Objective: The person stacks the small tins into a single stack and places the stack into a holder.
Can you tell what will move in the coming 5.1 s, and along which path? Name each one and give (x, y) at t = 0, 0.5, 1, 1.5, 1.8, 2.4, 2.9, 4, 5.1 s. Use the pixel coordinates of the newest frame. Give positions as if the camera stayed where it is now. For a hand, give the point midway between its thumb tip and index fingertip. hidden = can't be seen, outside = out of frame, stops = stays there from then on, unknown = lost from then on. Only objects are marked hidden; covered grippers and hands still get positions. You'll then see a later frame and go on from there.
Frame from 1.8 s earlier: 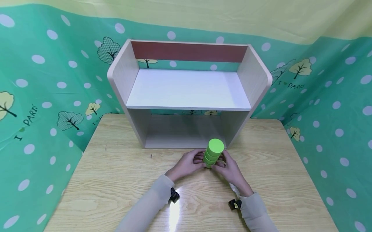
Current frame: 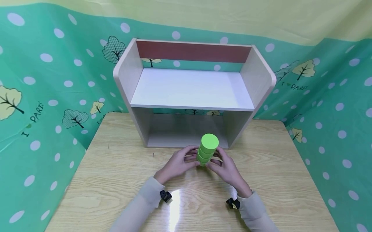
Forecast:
stack of green round tins: (207, 150) (203, 147) (202, 146) (200, 144) (199, 141) (198, 136) (198, 131) (199, 114) (197, 86)
left hand: (198, 156) (195, 155) (193, 154) (191, 152) (190, 149) (188, 146) (189, 142) (187, 126) (185, 101)
right hand: (206, 157) (204, 155) (202, 154) (200, 152) (200, 150) (199, 145) (199, 142) (200, 126) (200, 99)

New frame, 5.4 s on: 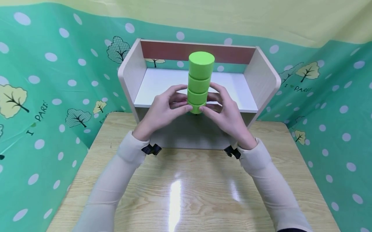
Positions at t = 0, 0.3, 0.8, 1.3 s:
stack of green round tins: (199, 82) (201, 79) (201, 76) (200, 74)
left hand: (188, 97) (190, 93) (190, 90) (189, 89)

